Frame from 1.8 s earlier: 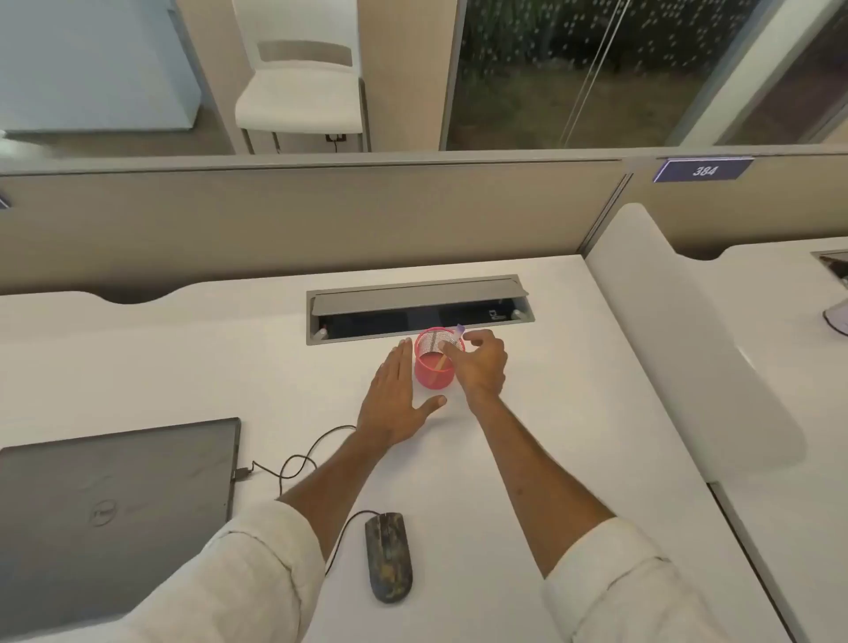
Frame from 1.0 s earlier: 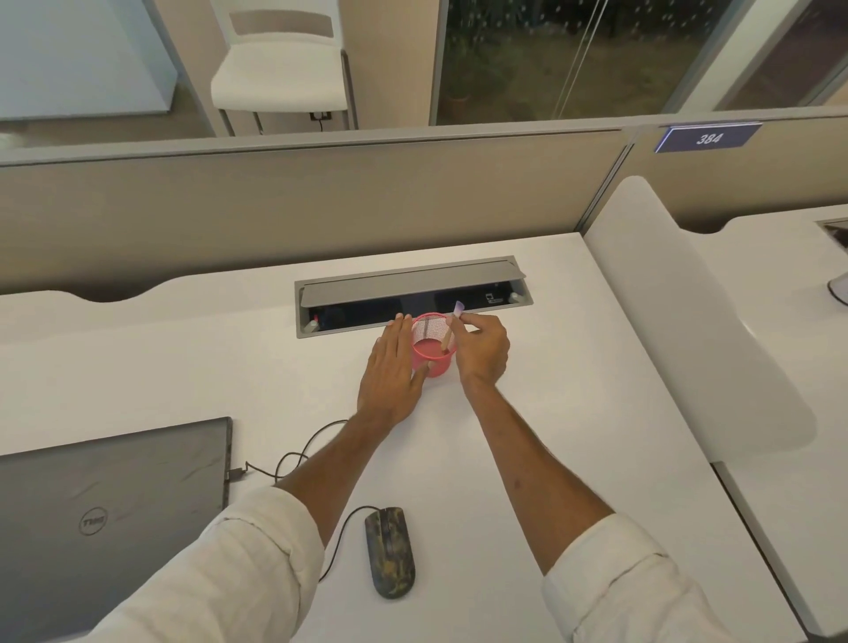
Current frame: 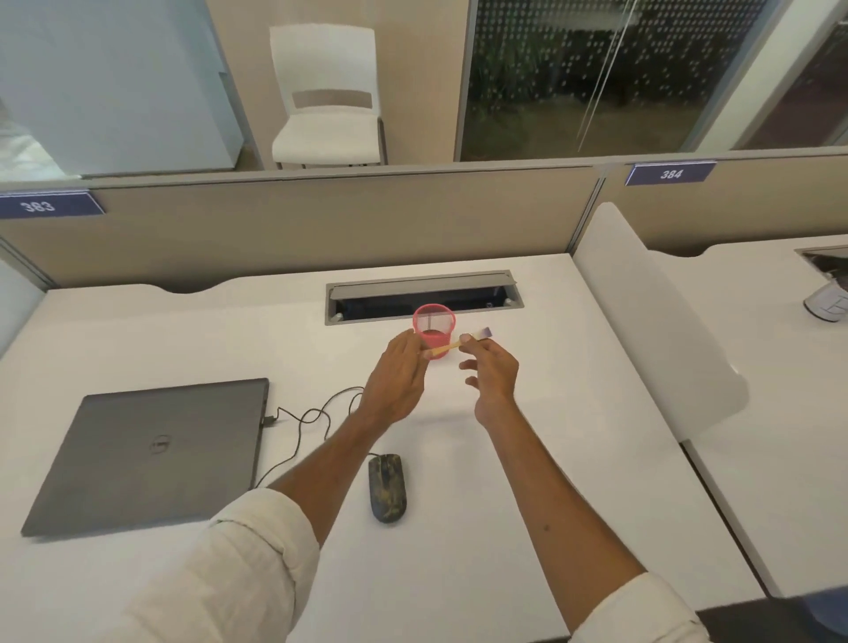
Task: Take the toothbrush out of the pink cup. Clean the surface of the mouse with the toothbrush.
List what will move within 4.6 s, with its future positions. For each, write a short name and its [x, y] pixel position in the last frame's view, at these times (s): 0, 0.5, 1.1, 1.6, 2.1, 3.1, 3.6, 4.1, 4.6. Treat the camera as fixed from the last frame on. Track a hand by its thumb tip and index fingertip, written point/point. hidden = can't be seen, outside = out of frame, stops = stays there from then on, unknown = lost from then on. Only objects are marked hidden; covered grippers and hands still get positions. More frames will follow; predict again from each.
small wooden-handled brush (toothbrush): [457, 343] [459, 432] [456, 522] [441, 517] [420, 501] [415, 495] [420, 500] [453, 516] [466, 571]
dark wired computer mouse: [387, 487] [387, 487] [387, 487] [387, 487] [387, 487] [387, 488] [391, 492] [395, 517] [413, 594]
left hand: [426, 351]/[427, 357] [420, 412]/[418, 418] [401, 500]/[396, 464] [392, 544]/[361, 458] [391, 531]/[360, 446] [396, 533]/[373, 446] [401, 535]/[375, 452] [408, 574]/[379, 475] outside/[395, 548]
right hand: [466, 337]/[466, 345] [475, 443]/[465, 439] [446, 504]/[443, 510] [449, 505]/[440, 505] [427, 487]/[423, 488] [422, 481]/[420, 481] [425, 485]/[423, 487] [459, 498]/[455, 505] [479, 554]/[479, 558]

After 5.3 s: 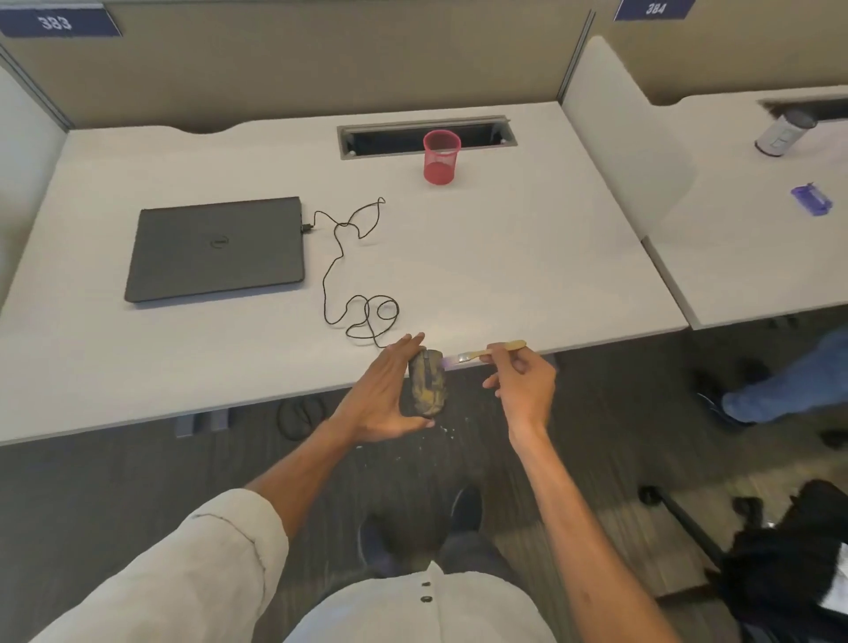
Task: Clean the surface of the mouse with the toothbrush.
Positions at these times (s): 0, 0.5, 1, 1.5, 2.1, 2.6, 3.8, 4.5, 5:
small wooden-handled brush (toothbrush): [482, 354] [477, 358] [488, 371] [483, 366] [486, 378] [487, 382] [493, 386] [495, 394] [506, 399]
dark wired computer mouse: [428, 382] [432, 404] [443, 410] [444, 404] [448, 406] [450, 407] [452, 402] [452, 399] [447, 395]
left hand: [439, 421]/[422, 338] [443, 445]/[427, 360] [452, 449]/[436, 365] [456, 444]/[438, 361] [458, 446]/[442, 363] [458, 448]/[444, 364] [463, 443]/[445, 359] [462, 440]/[443, 356] [460, 438]/[438, 353]
right hand: [498, 344]/[492, 349] [491, 347]/[483, 356] [502, 361]/[494, 372] [497, 358]/[489, 366] [499, 369]/[489, 381] [500, 373]/[492, 382] [504, 379]/[497, 388] [507, 386]/[500, 395] [516, 393]/[508, 399]

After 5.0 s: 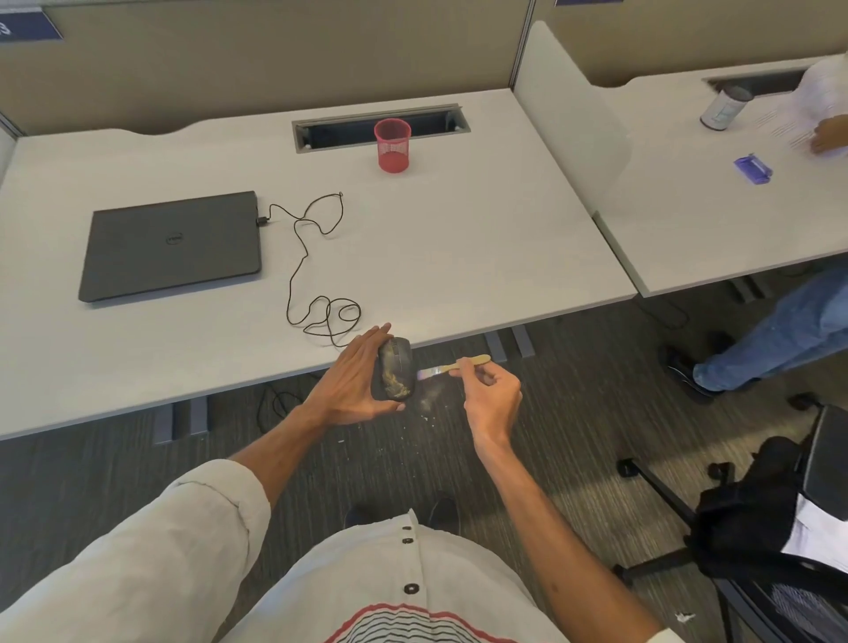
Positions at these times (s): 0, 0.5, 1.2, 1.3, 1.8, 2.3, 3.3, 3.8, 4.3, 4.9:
small wooden-handled brush (toothbrush): [453, 367] [458, 373] [455, 384] [454, 386] [453, 401] [448, 405] [463, 404] [429, 426] [438, 419] [426, 430]
dark wired computer mouse: [396, 367] [397, 368] [400, 381] [401, 386] [408, 390] [412, 390] [417, 389] [423, 385] stops
left hand: [410, 407]/[387, 328] [410, 407]/[386, 326] [409, 420]/[389, 341] [410, 424]/[390, 346] [421, 429]/[399, 354] [428, 428]/[401, 354] [433, 427]/[403, 355] [441, 416]/[407, 351] [439, 424]/[406, 357] [442, 426]/[407, 356]
right hand: [463, 361]/[456, 367] [470, 368]/[463, 374] [469, 380]/[461, 384] [468, 381]/[460, 384] [467, 394]/[461, 397] [461, 401]/[457, 399] [473, 404]/[470, 398] [431, 433]/[434, 423] [443, 425]/[444, 411] [431, 435]/[433, 422]

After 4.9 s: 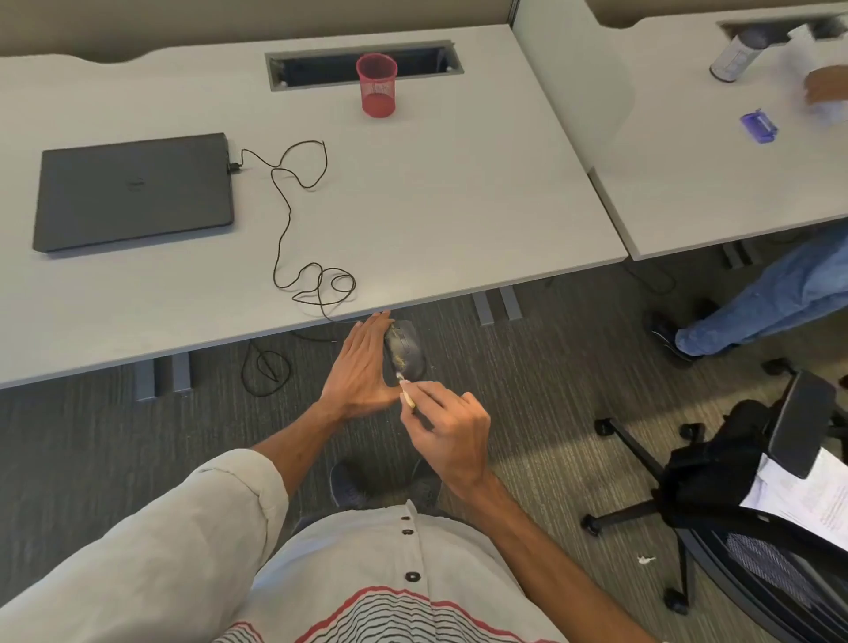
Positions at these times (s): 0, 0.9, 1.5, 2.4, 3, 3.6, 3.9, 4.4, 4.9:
small wooden-handled brush (toothbrush): [405, 391] [399, 377] [389, 374] [379, 373] [380, 361] [373, 361] [389, 329] [382, 330] [372, 344]
dark wired computer mouse: [405, 350] [404, 347] [400, 345] [394, 348] [392, 341] [389, 336] [385, 340] [382, 336] [382, 329]
left hand: [423, 387]/[388, 316] [416, 381]/[390, 316] [409, 379]/[386, 314] [404, 381]/[381, 317] [401, 374]/[379, 311] [400, 368]/[377, 302] [402, 369]/[376, 300] [396, 364]/[371, 297] [395, 367]/[372, 300]
right hand: [411, 397]/[412, 384] [404, 386]/[405, 371] [393, 386]/[395, 369] [384, 382]/[386, 366] [383, 369]/[386, 352] [376, 368]/[379, 352] [395, 337]/[396, 324] [390, 337]/[388, 324] [381, 351]/[374, 333]

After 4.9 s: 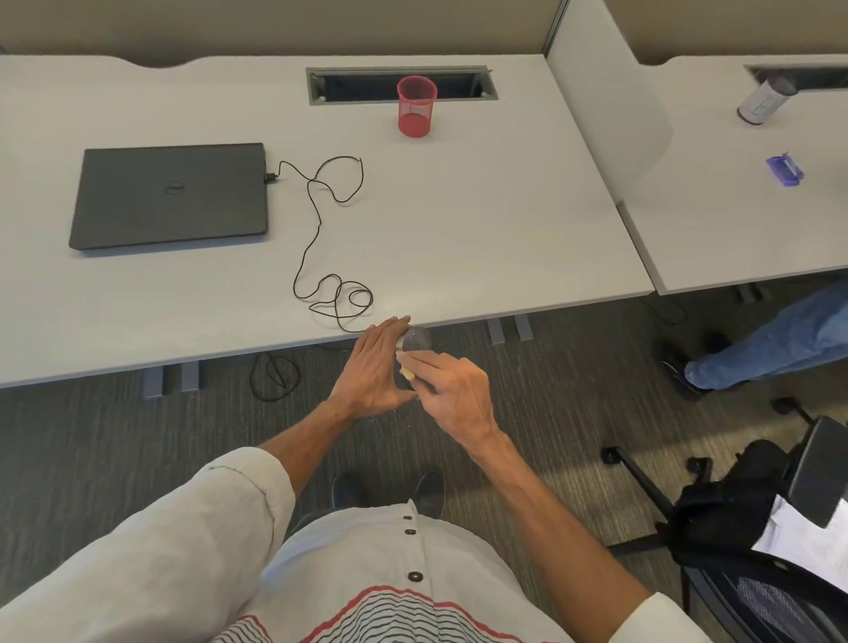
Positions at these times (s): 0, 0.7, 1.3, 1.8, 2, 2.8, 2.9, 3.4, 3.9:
small wooden-handled brush (toothbrush): [404, 366] [410, 382] [417, 348] [419, 352] [414, 363] [417, 371] [420, 380] [410, 359] [440, 339]
right hand: [413, 373]/[407, 355] [411, 380]/[410, 376] [422, 354]/[419, 345] [431, 365]/[420, 349] [423, 373]/[413, 362] [423, 376]/[415, 369] [422, 384]/[415, 376] [418, 368]/[409, 357] [441, 339]/[439, 336]

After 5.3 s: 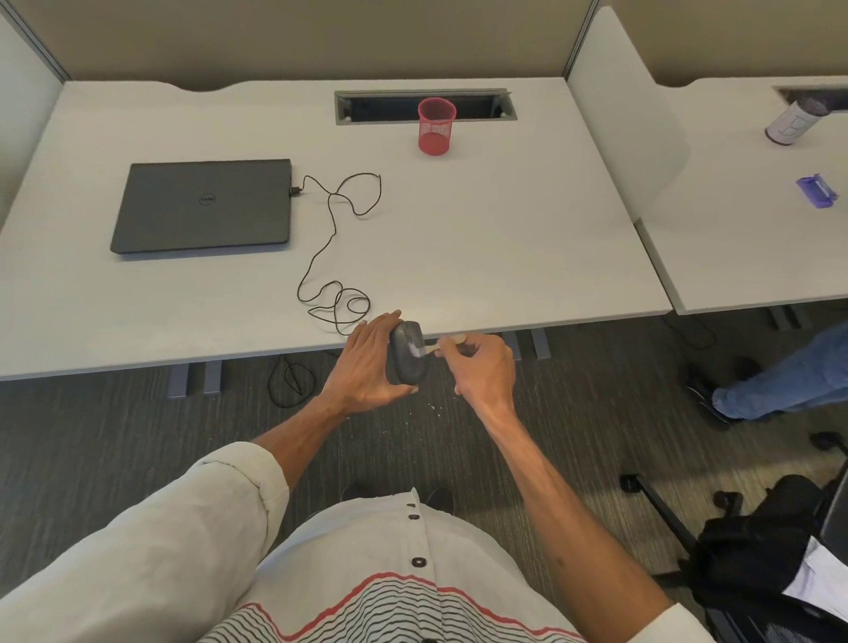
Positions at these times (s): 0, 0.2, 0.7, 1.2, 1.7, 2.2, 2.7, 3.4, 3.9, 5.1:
small wooden-handled brush (toothbrush): [439, 346] [440, 346] [424, 340] [429, 334] [432, 331] [431, 325] [436, 321] [437, 326] [443, 360] [428, 369]
left hand: [421, 390]/[397, 315] [419, 391]/[394, 315] [418, 388]/[393, 314] [418, 391]/[394, 314] [418, 394]/[392, 317] [419, 393]/[392, 316] [417, 387]/[388, 312] [418, 383]/[383, 308] [417, 382]/[377, 307] [424, 393]/[391, 320]
right hand: [446, 335]/[443, 350] [449, 334]/[444, 347] [428, 332]/[427, 348] [431, 326]/[428, 344] [435, 321]/[433, 331] [431, 316]/[431, 320] [439, 314]/[435, 321] [437, 329]/[435, 320] [447, 361]/[443, 356] [430, 372]/[424, 367]

